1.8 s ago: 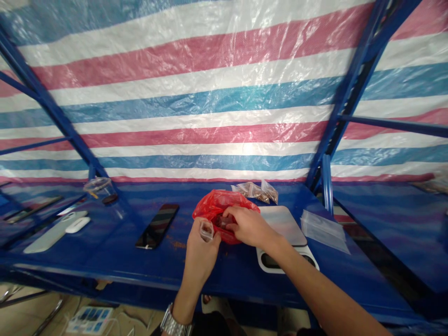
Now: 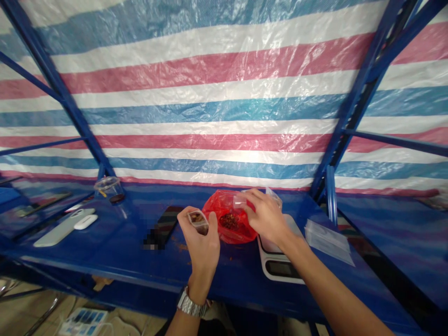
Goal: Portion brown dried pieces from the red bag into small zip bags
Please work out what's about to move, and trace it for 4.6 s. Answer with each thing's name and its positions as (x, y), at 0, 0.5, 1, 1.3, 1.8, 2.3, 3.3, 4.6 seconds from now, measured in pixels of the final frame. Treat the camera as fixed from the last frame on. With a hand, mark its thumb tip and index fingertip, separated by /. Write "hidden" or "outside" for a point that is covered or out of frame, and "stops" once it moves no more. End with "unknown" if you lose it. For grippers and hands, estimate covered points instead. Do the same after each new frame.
small clear measuring cup: (239, 201) (239, 211) (238, 222) (243, 221) (245, 213) (287, 204) (297, 215) (297, 215)
small clear zip bag: (198, 222) (218, 217) (216, 210) (223, 206) (227, 211) (253, 215) (275, 224) (282, 226)
left hand: (212, 211)/(199, 212) (227, 215)/(219, 206) (223, 209)/(215, 200) (229, 201)/(224, 192) (234, 209)/(233, 201) (260, 216)/(254, 200) (283, 229)/(276, 208) (258, 215)/(257, 204)
right hand: (246, 204)/(235, 197) (240, 226)/(229, 224) (242, 224)/(236, 222) (248, 224)/(242, 219) (250, 216)/(244, 211) (295, 209)/(290, 203) (305, 214)/(304, 210) (305, 204)/(301, 199)

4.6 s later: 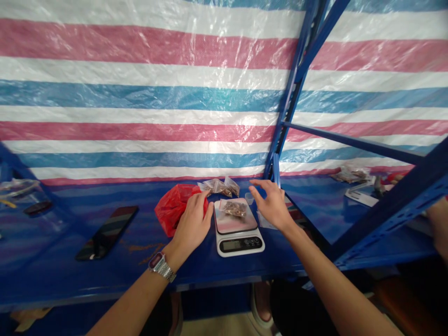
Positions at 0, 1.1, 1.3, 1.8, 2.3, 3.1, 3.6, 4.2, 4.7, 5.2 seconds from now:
small clear zip bag: (233, 209) (234, 208) (232, 209) (191, 204) (188, 212) (212, 190) (236, 208) (235, 209) (235, 213) (233, 212)
left hand: (212, 203)/(212, 192) (197, 200)/(205, 200) (182, 198)/(176, 186) (162, 215)/(167, 196) (162, 212)/(162, 196) (185, 196)/(184, 185) (236, 213)/(228, 189) (230, 218)/(229, 195) (223, 204)/(222, 191) (217, 201)/(219, 192)
right hand: (251, 187)/(249, 184) (231, 209)/(233, 196) (229, 216)/(229, 200) (194, 207)/(189, 196) (197, 209)/(191, 204) (211, 194)/(211, 186) (237, 214)/(230, 201) (240, 213)/(233, 203) (242, 208)/(235, 198) (238, 211)/(233, 198)

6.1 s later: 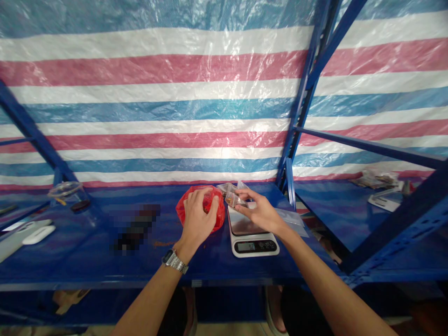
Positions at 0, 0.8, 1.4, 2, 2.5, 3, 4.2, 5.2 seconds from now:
red plastic bag: (200, 203) (200, 203) (200, 203) (200, 203) (200, 203) (200, 203) (191, 207) (191, 211)
small clear measuring cup: (261, 203) (261, 203) (261, 203) (261, 203) (261, 197) (260, 191) (204, 214) hidden
small clear zip bag: (234, 198) (176, 203) (202, 206) (178, 201) (178, 203) (180, 210) (174, 208) (206, 203)
left hand: (215, 199)/(214, 192) (184, 200)/(181, 196) (205, 209)/(205, 197) (184, 199)/(182, 196) (183, 203)/(181, 200) (193, 212)/(180, 212) (186, 210)/(180, 205) (211, 203)/(209, 198)
right hand: (235, 207)/(234, 193) (208, 246)/(203, 247) (211, 197)/(206, 196) (205, 213)/(196, 214) (239, 188)/(234, 179) (257, 192)/(258, 184) (206, 217)/(199, 210) (213, 201)/(196, 190)

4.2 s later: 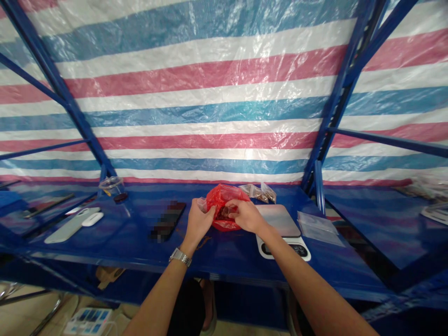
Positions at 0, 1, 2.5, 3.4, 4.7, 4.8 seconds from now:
small clear zip bag: (202, 204) (232, 201) (276, 219) (276, 219) (268, 200) (265, 200)
left hand: (213, 206)/(207, 202) (238, 202)/(236, 197) (251, 206)/(248, 187) (244, 205)/(252, 201) (263, 207)/(257, 200) (266, 206)/(260, 199)
right hand: (231, 215)/(224, 208) (243, 199)/(228, 188) (276, 201)/(273, 192) (295, 188)/(288, 188) (265, 207)/(263, 193) (263, 206)/(262, 190)

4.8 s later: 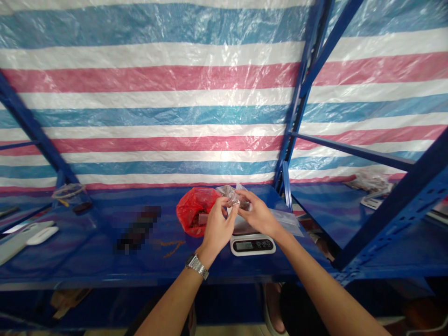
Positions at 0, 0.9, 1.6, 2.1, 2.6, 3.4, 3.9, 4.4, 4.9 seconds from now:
small clear zip bag: (234, 201) (239, 207) (237, 209) (237, 209) (232, 207) (234, 208) (247, 198) (251, 195) (252, 197)
left hand: (236, 206)/(231, 200) (233, 196)/(232, 195) (233, 199)/(235, 201) (235, 201)/(235, 201) (227, 195)/(229, 196) (231, 201)/(232, 202) (217, 193)/(222, 187) (211, 193)/(220, 192) (228, 199)/(238, 200)
right hand: (234, 207)/(234, 191) (245, 197)/(244, 200) (240, 199)/(239, 201) (237, 201)/(235, 202) (234, 196)/(234, 197) (233, 201)/(231, 201) (251, 184)/(250, 187) (250, 184)/(250, 191) (274, 212)/(271, 212)

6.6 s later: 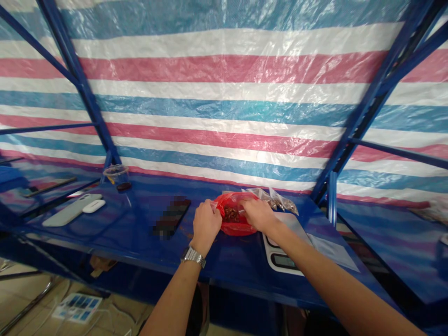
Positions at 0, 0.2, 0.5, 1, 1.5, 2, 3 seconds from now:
red plastic bag: (234, 214) (235, 216) (234, 214) (242, 215) stops
small clear measuring cup: (243, 207) (239, 209) (239, 211) (239, 217) (248, 208) (252, 200) (246, 199)
small clear zip bag: (212, 203) (212, 203) (212, 202) (213, 201) (213, 200) (219, 196) (239, 205)
left hand: (213, 211)/(216, 209) (216, 211)/(219, 212) (217, 205)/(222, 202) (226, 206)/(225, 201) (224, 204)/(217, 194) (224, 192)/(218, 186) (245, 208)/(241, 197)
right hand: (247, 211)/(239, 206) (243, 213)/(237, 209) (246, 215)/(239, 211) (245, 222)/(234, 215) (246, 213)/(241, 207) (253, 205)/(248, 198) (256, 205)/(236, 194)

